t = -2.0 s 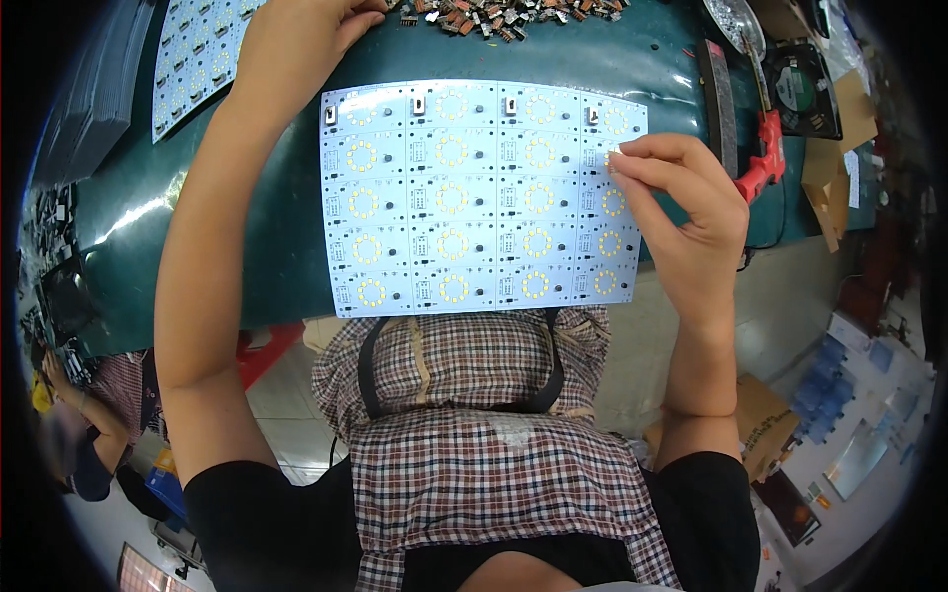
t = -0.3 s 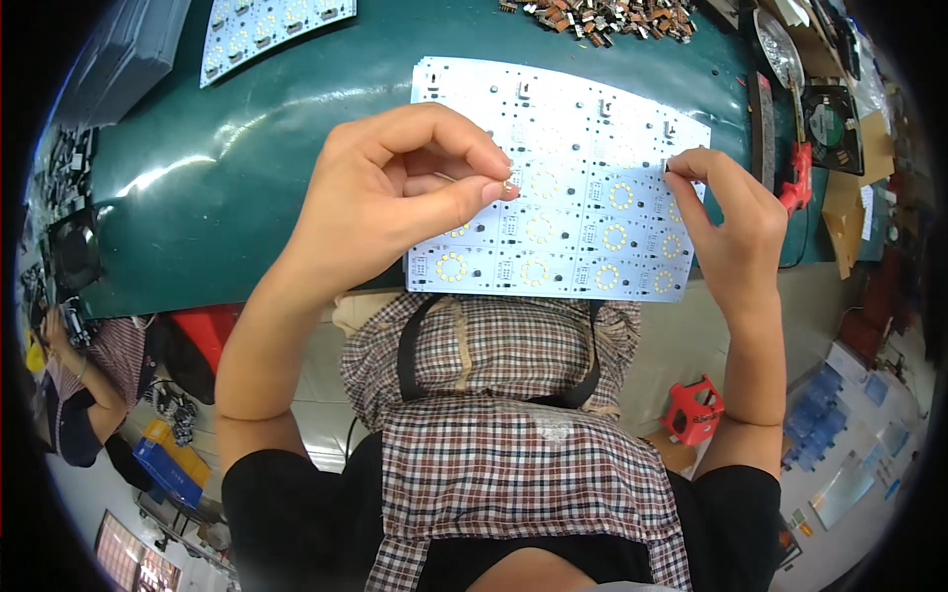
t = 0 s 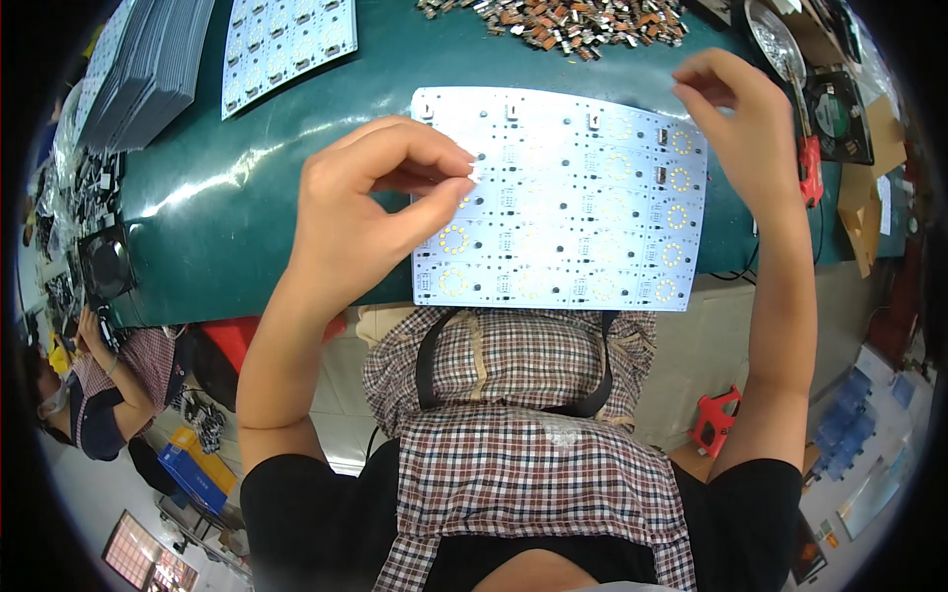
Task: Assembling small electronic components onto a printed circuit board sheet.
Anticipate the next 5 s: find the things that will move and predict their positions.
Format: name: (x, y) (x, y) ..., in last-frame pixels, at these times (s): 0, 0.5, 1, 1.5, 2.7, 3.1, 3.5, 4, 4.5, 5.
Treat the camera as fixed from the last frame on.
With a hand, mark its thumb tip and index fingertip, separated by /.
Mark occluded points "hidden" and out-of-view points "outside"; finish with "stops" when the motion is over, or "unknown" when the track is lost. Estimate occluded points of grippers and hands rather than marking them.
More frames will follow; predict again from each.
small slide switch: (476, 172) (437, 171) (401, 158) hidden hidden (383, 153) (455, 200) (503, 250) (509, 243) (472, 191)
small slide switch: hidden (587, 49) (621, 31) (675, 77) (655, 167) (623, 155) (607, 167) (604, 164) (605, 164) (577, 162)
left hand: (456, 183)/(455, 161) (423, 183)/(416, 170) (387, 169)/(391, 149) (376, 148)/(377, 132) (427, 164)/(429, 142) (378, 168)/(377, 145) (438, 216)/(442, 186) (491, 265)/(498, 242) (493, 257)/(501, 235) (460, 215)/(460, 182)
right hand: (681, 89)/(685, 78) (602, 54)/(610, 49) (626, 40)/(635, 43) (678, 90)/(664, 65) (668, 174)/(662, 151) (646, 171)/(636, 152) (624, 178)/(630, 158) (625, 173)/(627, 164) (632, 169)/(628, 172) (636, 147)/(637, 133)

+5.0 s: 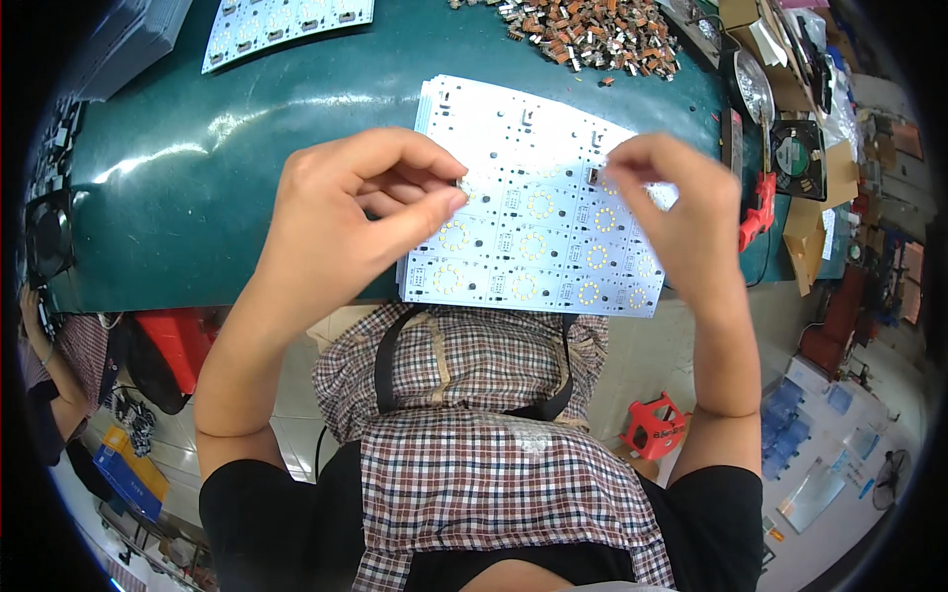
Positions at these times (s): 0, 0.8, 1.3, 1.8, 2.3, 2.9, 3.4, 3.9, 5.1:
small slide switch: (459, 184) (428, 135) (414, 134) (405, 132) (410, 134) (411, 135) (417, 134) (427, 130) (485, 147)
small slide switch: hidden hidden (623, 194) (556, 246) (549, 245) (552, 241) (559, 235) (567, 234) (607, 193)
left hand: (443, 207)/(447, 172) (411, 149)/(409, 128) (392, 147)/(389, 127) (379, 144)/(379, 122) (378, 148)/(375, 127) (376, 143)/(385, 127) (387, 143)/(389, 132) (394, 133)/(408, 118) (492, 24)/(488, 20)
right hand: (621, 161)/(625, 149) (648, 102)/(655, 97) (624, 205)/(637, 202) (559, 255)/(578, 254) (560, 255)/(574, 251) (555, 251)/(575, 250) (562, 244)/(577, 241) (568, 242)/(583, 237) (616, 199)/(593, 174)

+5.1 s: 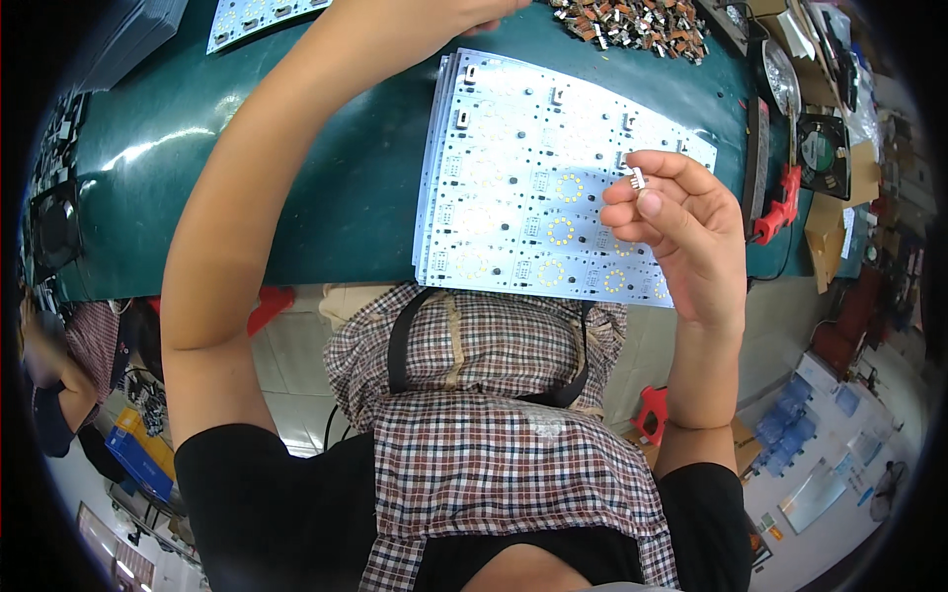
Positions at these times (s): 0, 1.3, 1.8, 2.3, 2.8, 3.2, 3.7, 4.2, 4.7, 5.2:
small slide switch: (637, 179) (585, 140) (583, 141) (582, 142) (583, 143) (581, 138) (548, 130) stops
small slide switch: hidden (460, 159) (470, 169) (469, 172) (469, 156) (475, 154) (467, 156) (458, 156) (452, 154) (438, 153)
left hand: outside (445, 180)/(456, 141) (449, 184)/(462, 154) (449, 190)/(457, 159) (451, 171)/(460, 142) (460, 168)/(467, 141) (451, 167)/(465, 142) (438, 166)/(451, 146) (431, 159)/(440, 144) (419, 159)/(431, 142)
right hand: (645, 185)/(622, 158) (607, 150)/(600, 134) (611, 150)/(601, 130) (610, 152)/(605, 134) (611, 149)/(609, 139) (604, 141)/(603, 127) (647, 32)/(657, 29) (642, 30)/(646, 34) (661, 37)/(660, 39) (679, 55)/(680, 52)

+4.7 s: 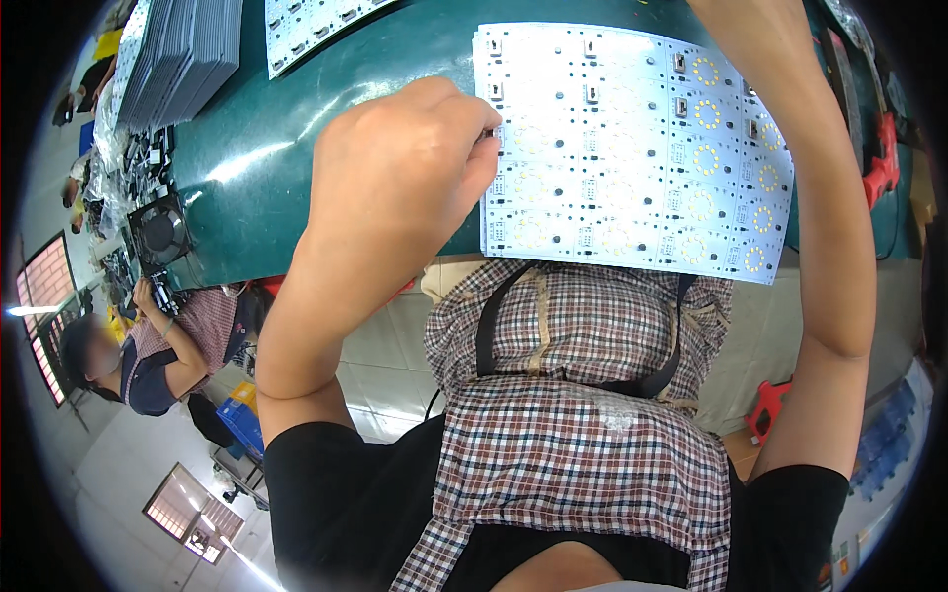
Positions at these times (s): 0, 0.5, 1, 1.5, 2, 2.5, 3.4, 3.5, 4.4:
small slide switch: (493, 133) (477, 134) (478, 132) (485, 128) (468, 137) (484, 139) stops
small slide switch: hidden hidden hidden (743, 109) (751, 163) (774, 170) (736, 166) stops
small slide switch: hidden hidden hidden hidden hidden hidden (598, 58) (605, 149) (596, 209)
left hand: (471, 141)/(475, 125) (459, 143)/(465, 125) (450, 144)/(463, 127) (458, 137)/(470, 121) (455, 145)/(455, 136) (495, 19)/(489, 7) (575, 61)/(572, 44) (590, 155)/(594, 136) (581, 220)/(584, 199)
right hand: outside outside (740, 9)/(742, 3) (754, 121)/(740, 95) (750, 166)/(730, 134) (767, 185)/(769, 146) (745, 183)/(746, 159) (746, 185)/(748, 161) (759, 183)/(756, 165)

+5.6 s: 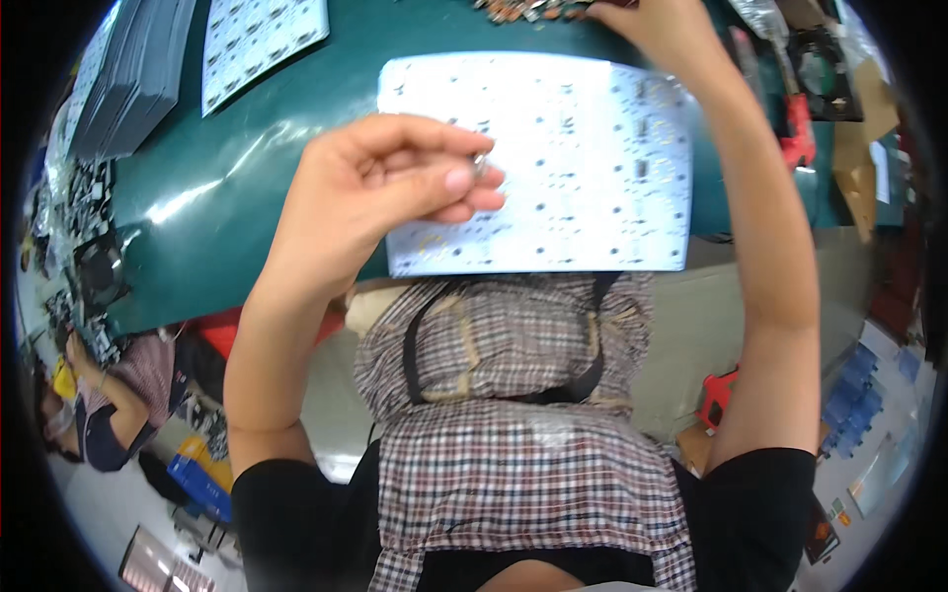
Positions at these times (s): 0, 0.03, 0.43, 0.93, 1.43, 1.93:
small slide switch: (480, 164) (483, 159) (460, 159) (447, 162) (458, 157) (462, 156)
small slide switch: hidden hidden hidden hidden (655, 171) (617, 214)
left hand: (465, 169)/(479, 143) (462, 168)/(477, 141) (440, 169)/(451, 135) (432, 172)/(442, 142) (435, 165)/(448, 141) (440, 162)/(461, 142)
right hand: (612, 13)/(624, 13) (606, 6)/(616, 5) (601, 6)/(601, 4) (643, 8)/outside (662, 185)/(653, 158) (632, 225)/(623, 201)

